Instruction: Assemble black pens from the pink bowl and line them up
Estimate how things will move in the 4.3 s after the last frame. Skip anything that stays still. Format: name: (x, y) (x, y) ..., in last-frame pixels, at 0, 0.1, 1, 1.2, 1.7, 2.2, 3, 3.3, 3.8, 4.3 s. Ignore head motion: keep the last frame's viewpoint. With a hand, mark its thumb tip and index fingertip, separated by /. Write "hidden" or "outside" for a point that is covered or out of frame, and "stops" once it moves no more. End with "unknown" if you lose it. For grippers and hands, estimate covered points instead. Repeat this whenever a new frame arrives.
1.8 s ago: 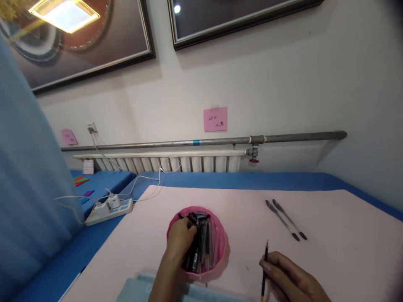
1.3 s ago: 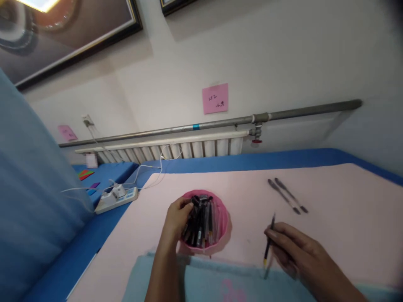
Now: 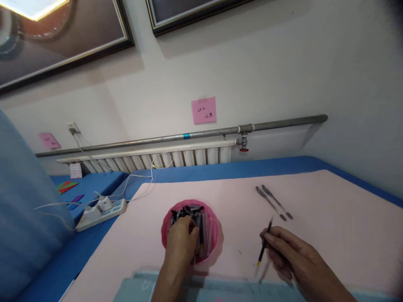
black ink refill: (264, 243) (264, 245) (290, 228) (298, 227) (295, 228) (291, 232) (234, 247) (237, 246) (244, 245) (251, 243)
clear pen barrel: hidden hidden (237, 245) (242, 246) (251, 253) (248, 256) (236, 257) (241, 254) (246, 250) (252, 247)
left hand: (195, 227)/(197, 230) (200, 229)/(202, 231) (237, 246)/(242, 245) (252, 245)/(256, 245) (267, 252)/(271, 261) (266, 253)/(268, 263) (234, 226)/(238, 230) (231, 225)/(230, 225) (234, 225)/(232, 219) (177, 218)/(181, 214)
right hand: (261, 232)/(269, 245) (261, 232)/(268, 244) (294, 220)/(288, 223) (307, 221)/(297, 221) (303, 220)/(294, 223) (298, 223)/(289, 227) (260, 243)/(257, 250) (252, 252)/(254, 264) unknown

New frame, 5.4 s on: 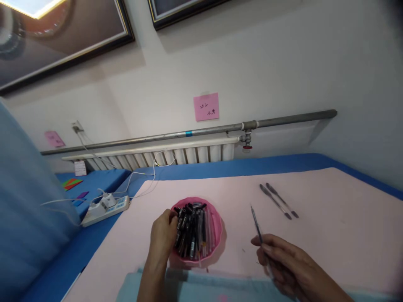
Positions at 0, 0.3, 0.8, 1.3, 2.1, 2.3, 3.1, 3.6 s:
black ink refill: (261, 240) (262, 236) (262, 234) (262, 236) (295, 234) (294, 234) (289, 236) (290, 235)
clear pen barrel: (262, 244) (264, 242) (264, 238) (264, 240) (291, 235) (290, 237) (286, 238) (286, 237)
small black pen end plug: hidden hidden hidden hidden (250, 243) (256, 249) (260, 253) (253, 248)
left hand: (173, 217)/(178, 215) (158, 214)/(164, 210) (168, 212)/(172, 208) (191, 225)/(198, 223) (253, 245)/(251, 240) (260, 250)/(255, 247) (264, 254)/(254, 251) (249, 232)/(260, 255)
right hand: (259, 241)/(254, 241) (259, 241)/(255, 239) (260, 239)/(253, 234) (261, 239)/(256, 239) (280, 235)/(279, 237) (280, 235)/(277, 238) (275, 239)/(270, 241) (272, 234)/(272, 244)

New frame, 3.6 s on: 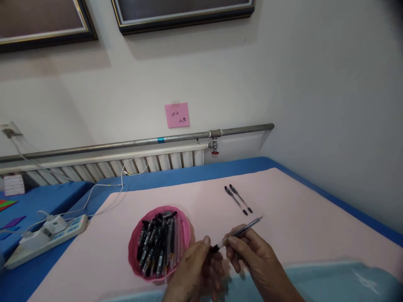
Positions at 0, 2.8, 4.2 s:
black ink refill: (242, 231) (238, 226) (206, 254)
clear pen barrel: (239, 233) (239, 231) (209, 257)
small black pen end plug: (214, 249) (248, 265) hidden
left hand: (210, 234)/(221, 255) (141, 224)/(149, 216) (186, 230)/(188, 230)
right hand: (228, 233)/(229, 242) (234, 230)/(231, 230) (212, 265)/(205, 274)

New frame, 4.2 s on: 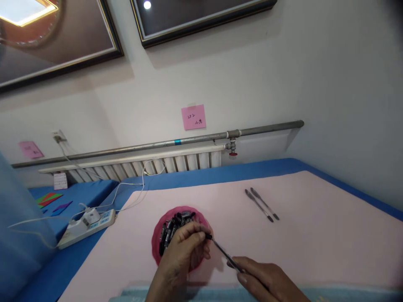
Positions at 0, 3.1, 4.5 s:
clear pen barrel: (231, 261) (257, 254) (257, 256)
black rubber pen grip: (207, 236) (250, 229) (250, 227)
left hand: (206, 231)/(208, 231) (170, 222)/(171, 220) (159, 227)/(162, 225)
right hand: (234, 270)/(227, 278) (247, 248)/(251, 258) (245, 245)/(251, 254)

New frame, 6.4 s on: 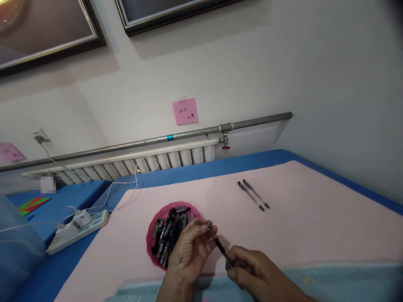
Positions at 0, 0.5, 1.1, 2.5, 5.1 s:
clear pen barrel: (232, 265) (234, 263) (234, 262) (236, 269) (241, 254)
black rubber pen grip: (220, 246) (221, 243) (223, 241) (223, 246) (231, 227)
silver pen tip cone: (210, 226) (212, 226) (216, 226) (218, 235) (227, 216)
left hand: (208, 227)/(202, 222) (211, 228)/(204, 224) (215, 230)/(209, 224) (219, 227)/(219, 232) (162, 214)/(167, 206)
right hand: (231, 270)/(236, 276) (232, 267)/(236, 272) (232, 267)/(235, 271) (230, 265)/(237, 273) (236, 244)/(229, 250)

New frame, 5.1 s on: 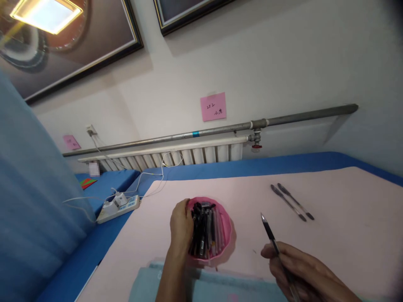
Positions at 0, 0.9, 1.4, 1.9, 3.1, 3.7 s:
clear pen barrel: (281, 262) (279, 263) (278, 264) (278, 263) (260, 261) (316, 203)
black pen cap: hidden hidden hidden (191, 204) (236, 236) (306, 189)
left hand: (189, 206)/(193, 199) (198, 208)/(197, 205) (194, 212)/(201, 206) (194, 203)/(195, 200) (253, 247)/(246, 234) (237, 224)/(232, 219)
right hand: (275, 249)/(264, 254) (270, 252)/(262, 256) (270, 255)/(261, 259) (270, 253)/(260, 258) (263, 270)/(260, 263) (316, 204)/(317, 200)

